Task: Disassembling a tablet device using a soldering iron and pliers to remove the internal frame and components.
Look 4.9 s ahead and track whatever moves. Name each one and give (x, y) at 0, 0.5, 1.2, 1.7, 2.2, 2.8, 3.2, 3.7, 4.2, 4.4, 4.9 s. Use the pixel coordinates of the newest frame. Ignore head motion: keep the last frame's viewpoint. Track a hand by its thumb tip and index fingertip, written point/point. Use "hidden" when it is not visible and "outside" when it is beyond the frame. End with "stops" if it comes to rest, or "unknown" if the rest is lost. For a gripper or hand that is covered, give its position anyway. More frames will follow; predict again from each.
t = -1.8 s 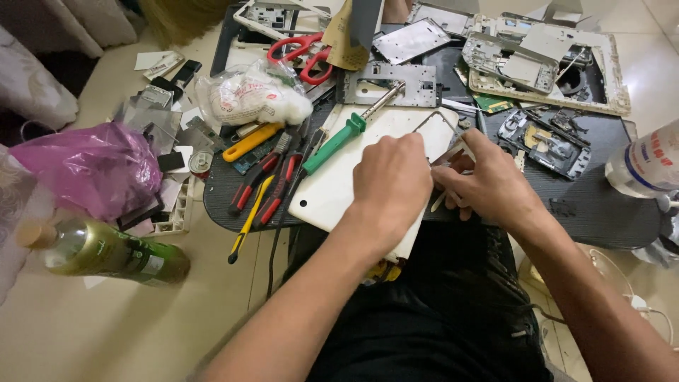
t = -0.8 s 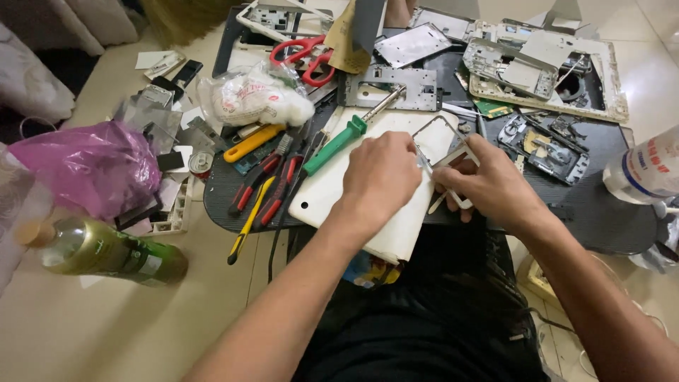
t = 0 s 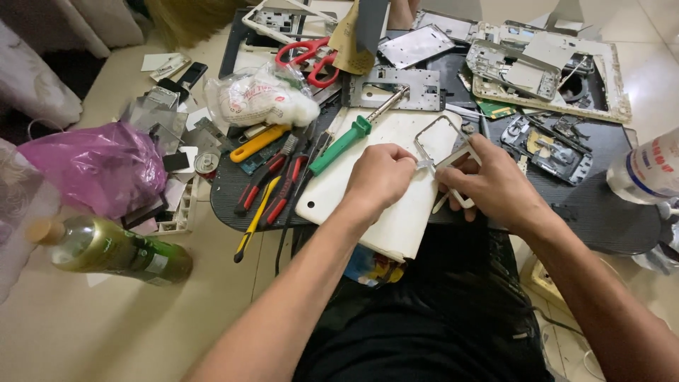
thin metal phone frame: (452, 157) (451, 156) (451, 157) (458, 156) (456, 155) (455, 162) (458, 156) (450, 159) (441, 166) (438, 175) (436, 173)
flat razor blade: (424, 164) (427, 161) (421, 164) (425, 160) (431, 155) (426, 166) (432, 164) (426, 163) (398, 171) (384, 175) hidden
flat metal pry knife with loop handle: hidden hidden hidden hidden hidden hidden (416, 155) (412, 157) (391, 148) (397, 137) (388, 157)
left hand: (406, 168)/(415, 166) (405, 161)/(415, 165) (402, 162)/(410, 163) (415, 163)/(418, 159) (411, 157)/(417, 157) (410, 155)/(418, 157) (411, 155)/(415, 156) (413, 162)/(413, 156) (401, 153)/(394, 139) (393, 140)/(392, 129) (386, 140)/(391, 148)
right hand: (441, 172)/(455, 165) (441, 172)/(455, 165) (441, 168)/(454, 166) (445, 173)/(457, 168) (444, 174)/(453, 168) (442, 177)/(458, 168) (447, 178)/(460, 162) (439, 177)/(450, 138) (433, 184)/(444, 146) (431, 188)/(438, 152) (429, 197)/(443, 153)

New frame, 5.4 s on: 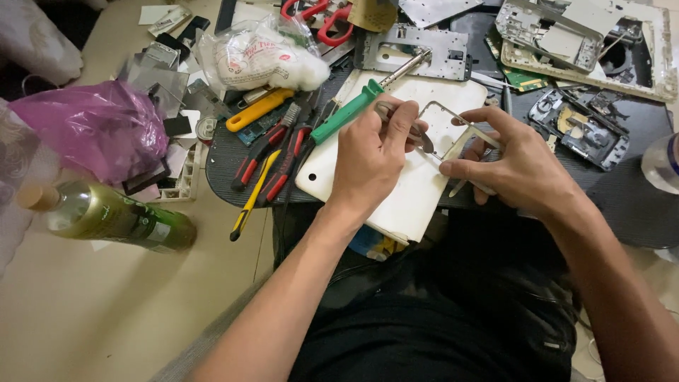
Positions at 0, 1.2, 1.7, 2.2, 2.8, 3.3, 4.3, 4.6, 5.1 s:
thin metal phone frame: (454, 146) (469, 131) (464, 156) (464, 155) (463, 155) (462, 155) (455, 157) (489, 148) (603, 141)
flat metal pry knife with loop handle: (412, 129) (441, 184) stops
slim gray pointed pen tool: (507, 100) (507, 100) (507, 100) (507, 100) (507, 100) (507, 100) (507, 100) (507, 100) (523, 81)
left hand: (417, 109)/(419, 122) (466, 134)/(452, 127) (438, 126)/(439, 139) (439, 124)/(443, 131) (441, 124)/(446, 126) (439, 123)/(442, 124) (439, 124)/(445, 129) (477, 112)/(475, 119) (539, 113)/(526, 117)
right hand: (446, 175)/(460, 119) (497, 144)/(492, 128) (496, 149)/(471, 143) (497, 149)/(473, 142) (493, 153)/(472, 147) (491, 155)/(472, 147) (477, 164)/(461, 154) (535, 129)/(482, 121) (664, 110)/(596, 94)

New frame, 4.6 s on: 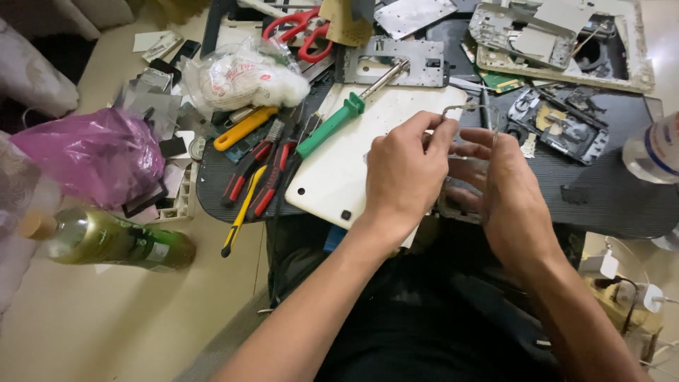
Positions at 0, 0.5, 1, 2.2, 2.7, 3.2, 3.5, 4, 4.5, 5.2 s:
thin metal phone frame: (465, 159) (582, 144) (572, 145) (555, 148) (554, 149) (552, 149) (554, 149) (548, 147) (514, 146) (502, 165)
slim gray pointed pen tool: (486, 106) (502, 89) hidden (538, 144) (535, 144) (534, 145) (534, 143) (532, 143) (483, 157) (474, 146)
left hand: (449, 126)/(449, 131) (515, 121)/(503, 125) (471, 118)/(464, 147) (528, 142)/(512, 172) (525, 142)/(506, 167) (524, 145)/(507, 174) (523, 144)/(506, 173) (527, 148)/(512, 149) (472, 143)/(469, 187) (479, 151)/(469, 166)
right hand: (505, 140)/(458, 133) (629, 115)/(566, 101) (636, 103)/(533, 112) (593, 100)/(516, 120) (593, 99)/(515, 120) (593, 100)/(515, 122) (593, 100)/(513, 121) (582, 101)/(511, 125) (538, 107)/(488, 128) (523, 150)/(512, 133)

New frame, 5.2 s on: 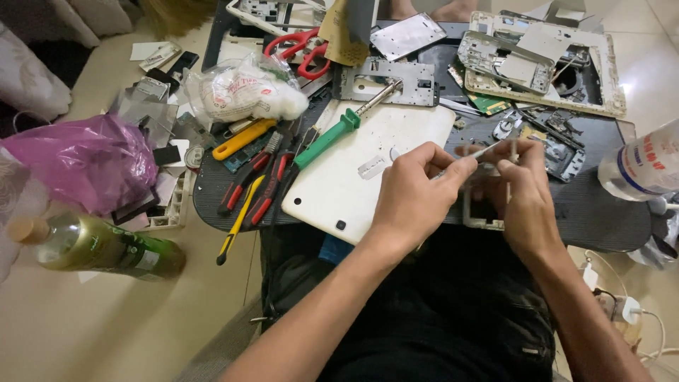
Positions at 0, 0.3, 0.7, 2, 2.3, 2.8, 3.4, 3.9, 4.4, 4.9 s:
thin metal phone frame: (489, 180) (491, 165) (481, 176) (474, 179) (474, 179) (474, 179) (474, 179) (480, 162) (467, 152) (466, 149)
slim gray pointed pen tool: (465, 161) (446, 166) (441, 158) (426, 140) (397, 114) (378, 119) (390, 127) (421, 157) (442, 162) (438, 160)
metal tweezers: hidden (420, 278) (420, 278) hidden (405, 268) (407, 158) (431, 179) (431, 179) hidden hidden
black power cord: hidden hidden hidden (395, 280) (397, 279) (396, 209) (288, 238) stops
left hand: (468, 167)/(459, 181) (451, 167)/(441, 181) (443, 162)/(438, 173) (422, 149)/(425, 157) (392, 124)/(400, 132) (379, 133)/(380, 136) (388, 139)/(387, 144) (429, 158)/(424, 158) (446, 166)/(443, 159) (439, 163)/(437, 158)
right hand: (507, 167)/(497, 151) (501, 158)/(492, 144) (492, 158)/(492, 137) (409, 285)/(420, 278) (418, 267)/(427, 290) (432, 157)/(427, 146) (448, 244)/(459, 271) (462, 188)/(506, 151) (472, 193)/(483, 135) (473, 187)/(479, 142)

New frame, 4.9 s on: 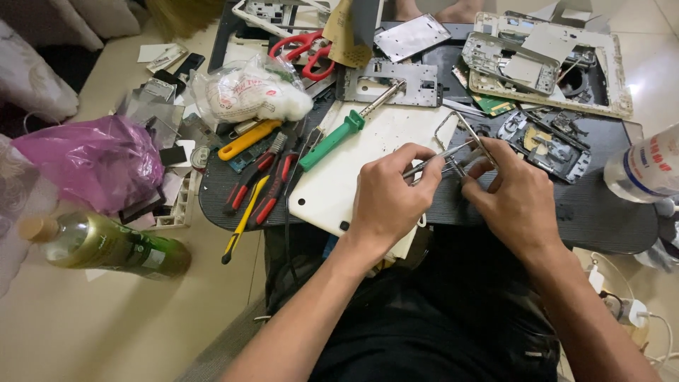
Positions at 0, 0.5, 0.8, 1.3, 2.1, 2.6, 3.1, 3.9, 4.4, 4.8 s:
left hand: (436, 163)/(434, 157) (434, 161)/(434, 159) (435, 161)/(433, 159) (436, 167)/(427, 163) (432, 155)/(428, 177) (426, 156)/(421, 186) (430, 160)/(423, 180) (428, 161)/(423, 186) (430, 163)/(426, 177) (431, 161)/(426, 171)
right hand: (472, 186)/(477, 141) (471, 186)/(475, 141) (471, 187)/(476, 142) (470, 186)/(469, 139) (470, 187)/(472, 142) (468, 186)/(469, 143) (469, 188)/(462, 143) (472, 187)/(464, 145) (471, 185)/(465, 145) (472, 150)/(464, 151)

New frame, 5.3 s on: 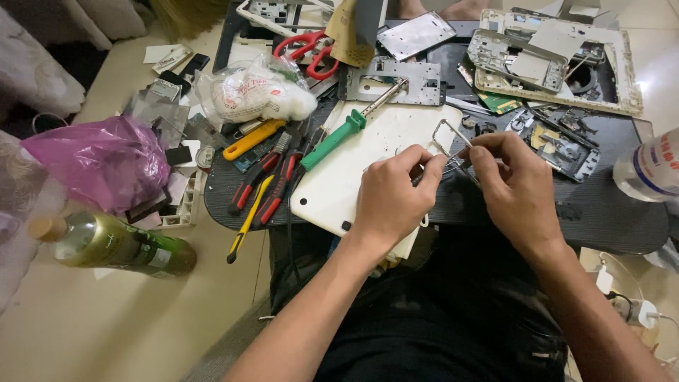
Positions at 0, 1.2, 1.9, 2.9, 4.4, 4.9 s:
thin metal phone frame: (455, 151) (455, 153) (455, 153) (444, 154) (568, 160) (544, 144)
slim gray pointed pen tool: (446, 160) (424, 174) (430, 171) (425, 160) (431, 145) (424, 150)
left hand: (437, 163)/(434, 168) (438, 166)/(437, 174) (440, 170)/(429, 173) (424, 156)/(427, 163) (427, 153)/(428, 163) (425, 156)/(427, 155)
right hand: (475, 153)/(470, 151) (471, 157)/(468, 158) (471, 156)/(467, 156) (438, 180)/(455, 176) (602, 148)/(614, 135) (520, 139)/(540, 126)

